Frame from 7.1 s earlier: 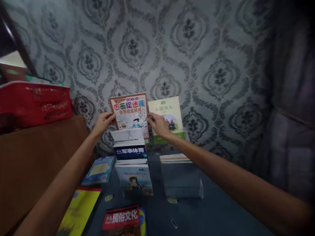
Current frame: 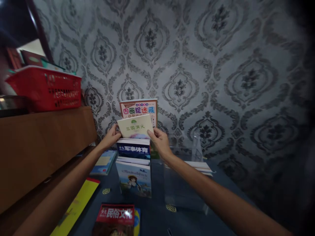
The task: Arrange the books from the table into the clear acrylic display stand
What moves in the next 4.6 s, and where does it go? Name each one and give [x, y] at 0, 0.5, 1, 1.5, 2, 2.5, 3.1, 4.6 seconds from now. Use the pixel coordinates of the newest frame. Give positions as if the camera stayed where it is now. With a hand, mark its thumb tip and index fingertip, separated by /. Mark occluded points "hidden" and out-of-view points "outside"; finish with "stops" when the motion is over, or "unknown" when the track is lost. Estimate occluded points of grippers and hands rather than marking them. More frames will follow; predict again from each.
cream and green storybook: [136, 128] [132, 128] [132, 128] [133, 129] [131, 132] [130, 132] [135, 128] [133, 120]
thin white booklet with line pattern: hidden hidden hidden hidden hidden [144, 119] [184, 98] [137, 130]
left hand: [124, 132]/[123, 125] [125, 132]/[125, 126] [123, 134]/[124, 133] [124, 136]/[124, 126] [123, 138]/[123, 129] [122, 136]/[122, 126] [126, 133]/[126, 128] [126, 133]/[126, 131]
right hand: [147, 131]/[146, 133] [147, 134]/[150, 141] [148, 136]/[148, 137] [153, 126]/[150, 136] [146, 126]/[144, 129] [150, 125]/[150, 128] [201, 102]/[204, 115] [152, 137]/[151, 136]

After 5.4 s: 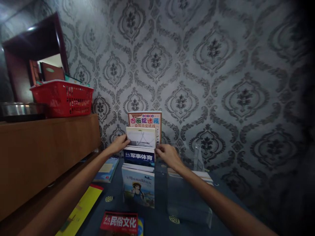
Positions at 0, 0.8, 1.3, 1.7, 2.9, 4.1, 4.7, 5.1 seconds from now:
right hand: [159, 149]/[157, 150] [160, 140]/[157, 142] [162, 143]/[161, 141] [156, 148]/[156, 152] [155, 149]/[154, 152] [157, 142]/[156, 136] [151, 141]/[152, 144] [153, 143]/[155, 142]

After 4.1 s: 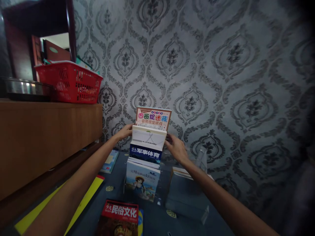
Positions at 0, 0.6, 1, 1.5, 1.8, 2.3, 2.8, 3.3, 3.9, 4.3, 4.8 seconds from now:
yellow math workbook: [80, 202] [80, 202] [80, 202] [80, 202] [80, 202] [80, 202] [60, 202] [59, 224] outside outside outside
right hand: [164, 140]/[163, 134] [160, 139]/[160, 141] [161, 141]/[162, 140] [160, 141]/[158, 144] [160, 143]/[158, 142] [162, 157]/[161, 148] [111, 215]/[106, 209] [98, 221]/[105, 195] [106, 208]/[112, 190] [106, 226]/[102, 219] [129, 219]/[123, 212]

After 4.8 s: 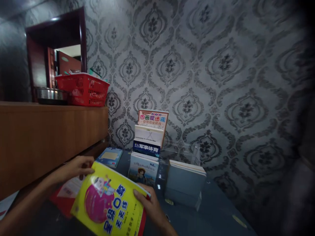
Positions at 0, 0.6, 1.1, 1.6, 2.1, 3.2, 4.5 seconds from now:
yellow math workbook: [111, 202] [120, 180] [136, 176] [158, 180] [165, 193] [197, 116] [191, 118]
left hand: [96, 172]/[92, 172] [109, 187]/[107, 173] [123, 180]/[121, 165] unknown
right hand: [134, 192]/[129, 192] [138, 189]/[135, 181] [154, 181]/[148, 175] [173, 187]/[166, 181] [179, 203]/[172, 198] [207, 122]/[206, 119] unknown

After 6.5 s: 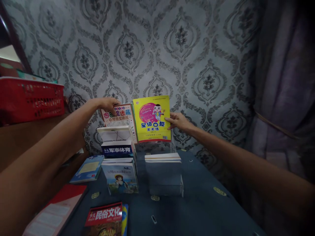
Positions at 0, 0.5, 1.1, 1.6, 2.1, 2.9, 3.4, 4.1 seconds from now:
orange-bordered picture puzzle book: [119, 118] [118, 118] [121, 118] [121, 118] [118, 116] [118, 117] [117, 117] [112, 114]
left hand: [115, 117]/[119, 112] [130, 116]/[133, 105] [137, 107]/[134, 106] [139, 106]/[135, 108] [120, 112]/[118, 103] [114, 119]/[116, 116] [114, 122]/[114, 119] [150, 104]/[144, 98]
right hand: [162, 119]/[161, 117] [164, 118]/[161, 117] [163, 121]/[159, 122] [161, 120]/[160, 121] [142, 108]/[140, 93] [135, 101]/[144, 102] [134, 103]/[139, 105] [155, 118]/[154, 118]

